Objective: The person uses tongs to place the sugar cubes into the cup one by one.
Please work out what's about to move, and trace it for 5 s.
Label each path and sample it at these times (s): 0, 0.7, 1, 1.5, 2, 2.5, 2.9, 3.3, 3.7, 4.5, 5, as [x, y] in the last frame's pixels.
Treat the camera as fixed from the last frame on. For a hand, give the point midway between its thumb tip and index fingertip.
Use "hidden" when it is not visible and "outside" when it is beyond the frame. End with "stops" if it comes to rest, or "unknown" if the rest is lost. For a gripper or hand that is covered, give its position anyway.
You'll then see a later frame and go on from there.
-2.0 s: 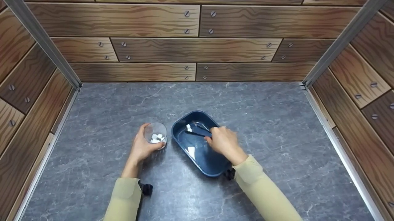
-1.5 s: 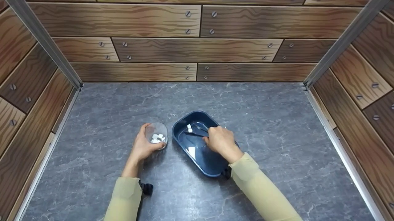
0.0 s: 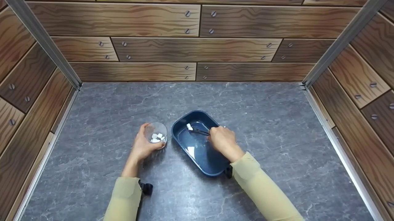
black tongs: [203, 132] [205, 134] [206, 133] [204, 131] [200, 129] [191, 127] [179, 131] [177, 128] [195, 121] [200, 127] [199, 128]
white sugar cube: [190, 128] [192, 131] [194, 130] [192, 126] [186, 124] [176, 122] [163, 126] hidden hidden hidden hidden
right hand: [216, 140] [217, 142] [219, 141] [217, 139] [214, 137] [205, 137] [194, 141] [192, 137] [207, 131] [213, 135] [213, 138]

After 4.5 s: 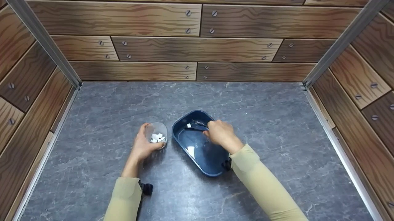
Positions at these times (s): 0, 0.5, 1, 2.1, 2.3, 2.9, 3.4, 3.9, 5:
black tongs: [200, 127] [199, 128] [199, 128] [201, 126] [201, 126] [203, 126] [205, 126] [200, 126] [174, 132]
right hand: [213, 135] [213, 138] [214, 136] [217, 135] [217, 135] [219, 134] [218, 135] [215, 136] [192, 143]

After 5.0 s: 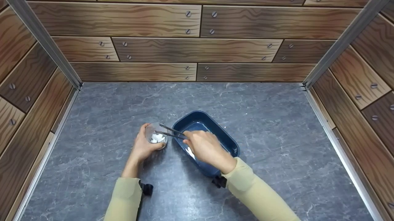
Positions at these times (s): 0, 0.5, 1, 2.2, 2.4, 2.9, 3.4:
black tongs: [174, 133] [192, 120] [211, 120] [244, 127] [245, 129] stops
right hand: [192, 143] [207, 130] [224, 128] [255, 136] [256, 138] [256, 141] [256, 142]

